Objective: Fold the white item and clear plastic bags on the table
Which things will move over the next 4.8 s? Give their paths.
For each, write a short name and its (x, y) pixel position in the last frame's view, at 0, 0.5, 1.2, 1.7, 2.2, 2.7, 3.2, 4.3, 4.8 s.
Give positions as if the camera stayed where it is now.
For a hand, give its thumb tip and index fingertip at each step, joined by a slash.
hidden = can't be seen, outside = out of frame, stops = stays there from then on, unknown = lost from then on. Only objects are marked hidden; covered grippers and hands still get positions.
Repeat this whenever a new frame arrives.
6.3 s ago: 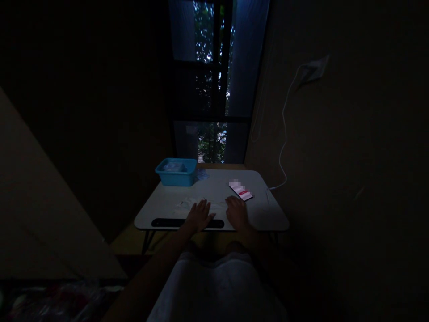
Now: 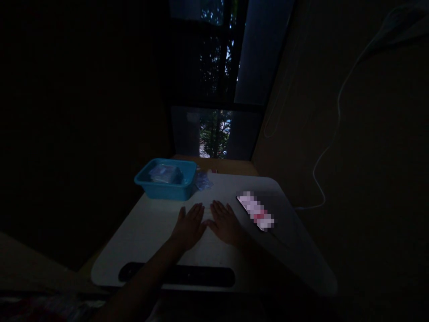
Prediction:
white folded item: (207, 214) (210, 215) (214, 215) (215, 215) (215, 215) (215, 215) (215, 215) (217, 220) (216, 209)
left hand: (206, 223)/(206, 209) (203, 222)/(206, 208) (209, 230)/(217, 216) (211, 231)/(215, 216) (211, 231)/(215, 217) (211, 231)/(215, 217) (210, 230)/(214, 217) (219, 210)/(218, 211) (215, 199)/(216, 198)
right hand: (207, 222)/(209, 207) (218, 216)/(215, 202) (226, 215)/(221, 200) (226, 213)/(222, 202) (225, 214)/(223, 202) (224, 210)/(226, 201) (224, 208)/(227, 202) (227, 201)/(230, 190) (221, 204)/(219, 198)

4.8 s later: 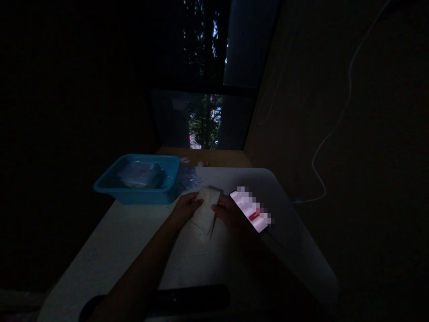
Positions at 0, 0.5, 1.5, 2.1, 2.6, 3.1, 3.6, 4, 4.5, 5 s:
white folded item: (206, 212) (211, 209) (210, 208) (210, 209) (210, 213) (210, 210) (210, 206) (208, 202) (210, 210) (211, 214)
left hand: (204, 201)/(206, 198) (211, 208)/(211, 208) (207, 201)/(211, 202) (207, 204)/(211, 204) (206, 205)/(210, 204) (203, 202)/(206, 192) (209, 205)/(209, 205) (211, 208)/(209, 198) (210, 212)/(212, 206) (210, 211)/(210, 209)
right hand: (212, 206)/(209, 198) (216, 203)/(217, 209) (214, 207)/(211, 208) (217, 206)/(214, 212) (221, 204)/(213, 199) (215, 207)/(215, 210) (215, 205)/(215, 210) (213, 207)/(217, 211) (216, 203)/(217, 209) (217, 202)/(217, 206)

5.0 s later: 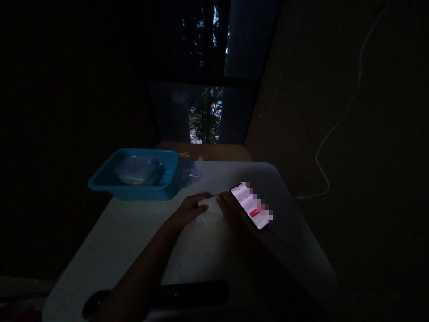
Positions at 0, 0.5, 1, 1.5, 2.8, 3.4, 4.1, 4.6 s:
white folded item: (210, 209) (214, 207) (215, 208) (215, 208) (217, 204) (213, 201) (129, 162) (132, 170)
left hand: (209, 207)/(209, 205) (207, 194)/(209, 197) (206, 195)/(209, 200) (207, 195)/(208, 201) (207, 196)/(209, 200) (201, 194)/(203, 196) (120, 152)/(124, 156) (124, 154)/(121, 151)
right hand: (217, 197)/(216, 202) (222, 195)/(220, 202) (222, 195)/(219, 202) (223, 194)/(219, 201) (223, 198)/(220, 198) (227, 192)/(220, 196) (224, 195)/(218, 197) (224, 194)/(218, 197)

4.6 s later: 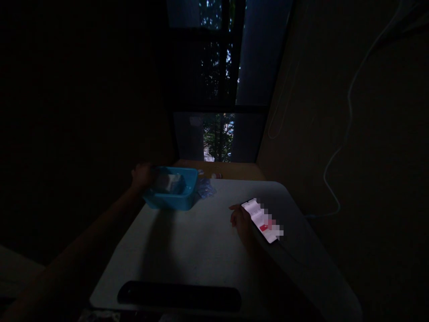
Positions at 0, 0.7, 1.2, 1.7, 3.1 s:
clear plastic bag: (206, 188) (206, 188) (212, 190) (216, 198) (217, 200)
left hand: (158, 170)/(156, 168) (208, 203)/(209, 194) (209, 193)/(206, 184) (207, 190)/(209, 190) (213, 194)/(213, 189)
right hand: (236, 207)/(231, 210) (229, 207)/(224, 207) (227, 196)/(223, 196) (228, 195)/(224, 194) (226, 198)/(222, 193)

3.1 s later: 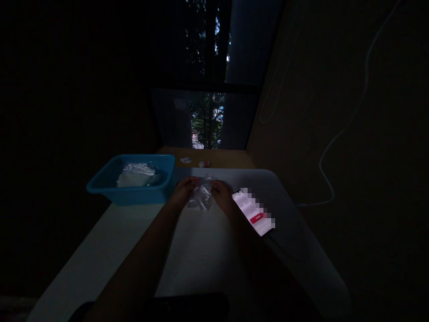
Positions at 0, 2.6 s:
left hand: (197, 186)/(198, 180) (125, 171)/(128, 172)

